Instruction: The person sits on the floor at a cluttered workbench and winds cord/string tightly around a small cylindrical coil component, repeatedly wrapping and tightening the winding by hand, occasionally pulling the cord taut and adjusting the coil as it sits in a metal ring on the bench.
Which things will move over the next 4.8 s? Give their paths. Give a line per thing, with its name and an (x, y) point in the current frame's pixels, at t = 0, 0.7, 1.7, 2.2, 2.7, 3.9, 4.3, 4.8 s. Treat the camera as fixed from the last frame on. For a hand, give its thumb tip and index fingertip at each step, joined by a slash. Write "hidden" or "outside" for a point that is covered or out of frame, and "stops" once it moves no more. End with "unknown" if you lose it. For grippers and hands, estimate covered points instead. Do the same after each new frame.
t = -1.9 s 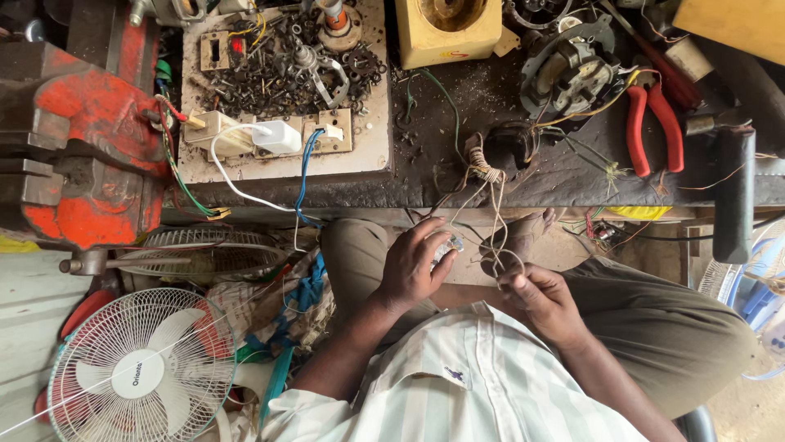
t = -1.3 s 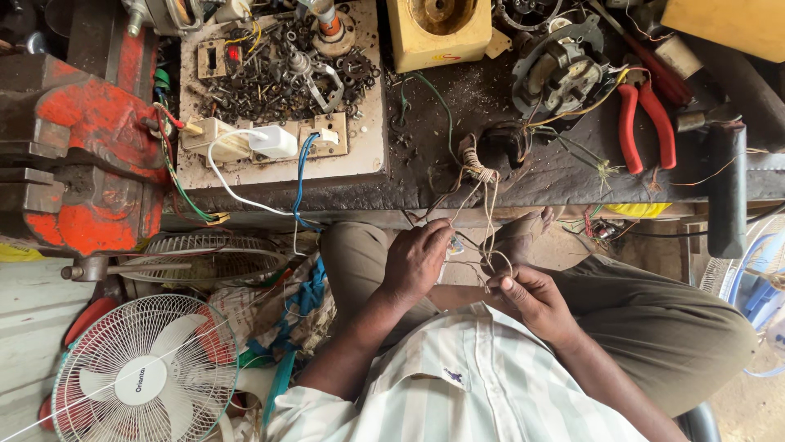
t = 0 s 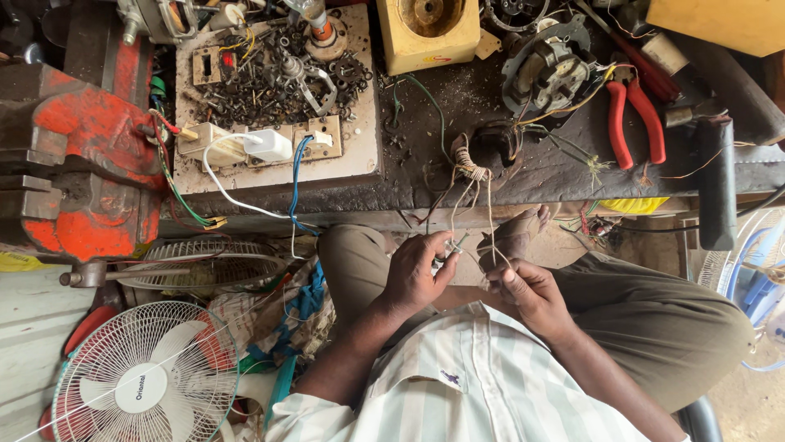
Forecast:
beige binding string: (491, 228) (496, 223) (494, 226) (493, 232) (503, 242) (502, 247) stops
left hand: (455, 257)/(449, 232) (456, 256)/(455, 242) (455, 260)/(454, 250) (444, 246)/(435, 240) (454, 255)/(446, 244) (463, 214)/(478, 197) (478, 210)/(482, 198) (477, 209)/(478, 200)
right hand: (508, 274)/(493, 280) (528, 266)/(511, 268) (527, 276)/(508, 282) (519, 302)/(504, 308) (518, 338)/(512, 337) (507, 356)/(509, 350) (501, 354)/(517, 350) (500, 341)/(512, 332)

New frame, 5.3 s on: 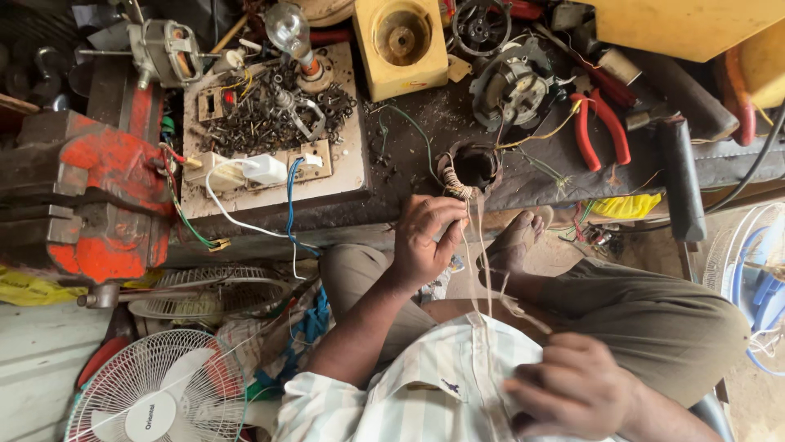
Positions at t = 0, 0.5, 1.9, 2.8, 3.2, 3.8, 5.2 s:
beige binding string: (485, 264) (470, 211) (471, 213) (475, 235) (474, 216) (478, 215) (470, 188)
left hand: (465, 220)/(463, 213) (462, 217)/(460, 211) (463, 221)/(461, 214) (461, 216)/(460, 210) (463, 214)/(461, 209) (472, 216)/(474, 208) (461, 184)/(457, 179)
right hand: (523, 432)/(520, 384) (487, 264)/(492, 257) (465, 231)/(466, 224) (487, 287)/(484, 283) (493, 270)/(500, 266) (465, 256)/(470, 245) (457, 212)/(475, 205)

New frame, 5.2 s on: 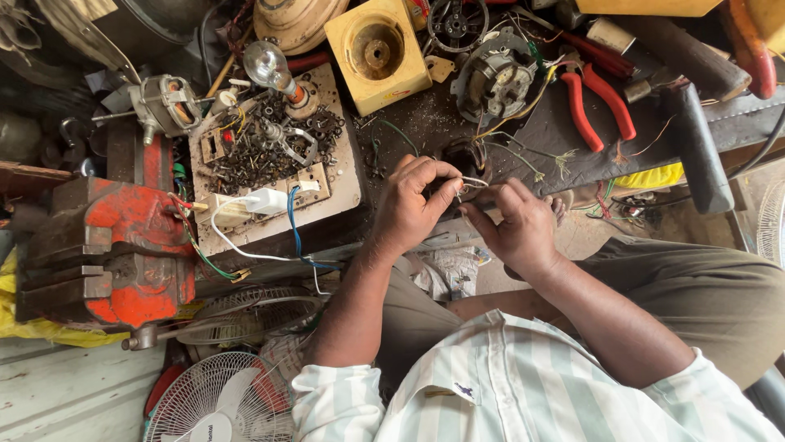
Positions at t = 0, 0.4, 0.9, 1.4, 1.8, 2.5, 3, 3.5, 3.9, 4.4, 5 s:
beige binding string: (472, 184) (478, 180) (476, 183) (474, 176) (479, 183) (472, 233) (465, 232) (465, 228) (487, 282) (470, 252) (460, 220)
left hand: (461, 182)/(455, 178) (464, 181)/(460, 178) (461, 184)/(456, 180) (463, 178)/(455, 175) (471, 183)/(461, 171) (468, 183)/(458, 173) (453, 198)/(449, 182) (458, 249)/(471, 232) (509, 226)/(533, 204) (579, 200)/(564, 199) (412, 11)/(408, 30)
right hand: (464, 210)/(481, 200) (473, 208)/(487, 192) (474, 208)/(487, 193) (471, 211)/(479, 202) (472, 228)/(481, 222) (496, 319)/(504, 316) (481, 312)/(489, 305) (485, 313)/(493, 306) (485, 308)/(491, 301) (483, 299)/(486, 291) (483, 295)/(487, 287)

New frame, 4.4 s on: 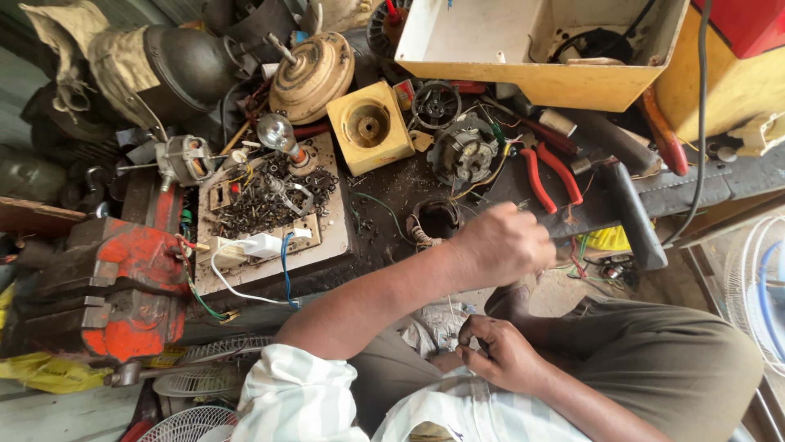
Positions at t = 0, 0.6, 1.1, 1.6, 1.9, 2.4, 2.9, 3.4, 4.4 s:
beige binding string: (451, 306) (442, 274) (442, 280) (454, 282) (452, 272) (456, 268) (462, 273) (451, 278) (452, 274)
left hand: (544, 259)/(532, 257) (402, 98)/(399, 112) (424, 181)/(399, 173) (462, 318)/(470, 303) (482, 325)/(482, 311) (493, 314)/(493, 299) (489, 316)/(492, 302) (470, 307)/(470, 284) (481, 314)/(475, 306)
right hand: (463, 353)/(467, 345) (463, 349)/(468, 340) (468, 353)/(475, 347) (482, 368)/(490, 366) (526, 356)/(509, 336) (579, 328)/(509, 299) (505, 327)/(503, 301) (528, 290)/(528, 282) (500, 305)/(500, 297)

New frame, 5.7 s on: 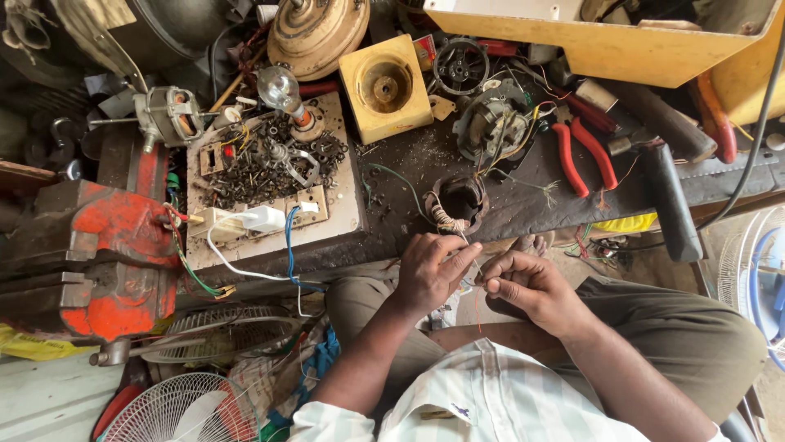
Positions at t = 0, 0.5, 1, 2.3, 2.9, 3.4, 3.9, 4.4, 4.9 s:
beige binding string: (467, 246) (468, 245) (468, 242) (469, 245) (455, 251) (450, 242) (451, 250) (464, 263) (466, 259)
left hand: (471, 261)/(482, 243) (476, 265)/(481, 252) (481, 268)/(484, 255) (478, 269)/(477, 253) (463, 258)/(467, 248) (452, 251)/(453, 241) (452, 255)/(455, 245) (444, 250)/(448, 245) (444, 247)/(448, 243)
right hand: (492, 284)/(487, 281) (530, 191)/(536, 186) (496, 196)/(500, 191) (468, 224)/(453, 209) (494, 354)/(476, 341) (460, 258)/(461, 246) (461, 298)/(463, 289) (547, 334)/(547, 335) (503, 325)/(506, 332)

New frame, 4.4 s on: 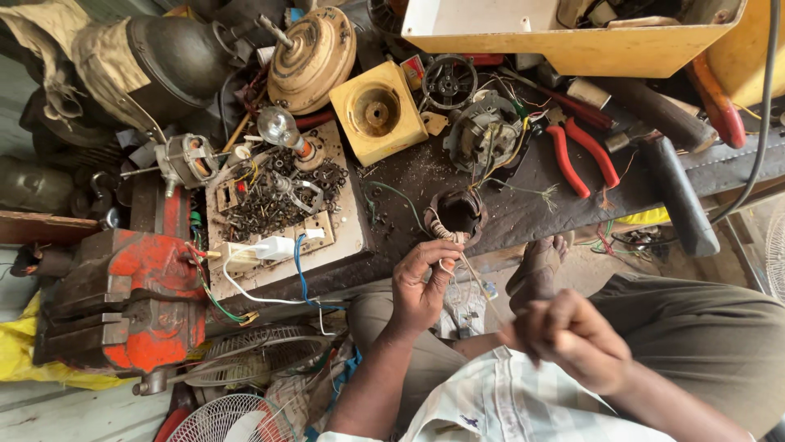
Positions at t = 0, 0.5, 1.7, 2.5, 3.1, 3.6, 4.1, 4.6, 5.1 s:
beige binding string: (472, 273) (478, 267) (482, 253) (482, 252) (490, 243) (516, 238) (523, 239) (522, 220) (543, 221)
left hand: (452, 261)/(456, 255) (453, 258)/(456, 254) (461, 262)/(464, 258) (470, 265)/(473, 261) (479, 254)/(480, 247) (500, 250)/(499, 244) (506, 249)/(507, 242) (515, 238)/(511, 230) (547, 269)/(546, 251)
right hand: (561, 340)/(562, 341) (524, 331)/(529, 338) (513, 265)/(514, 260) (499, 261)/(502, 250) (522, 242)/(520, 245) (548, 261)/(547, 262) (547, 248)/(546, 243) (558, 222)/(558, 217) (600, 237)/(600, 233)

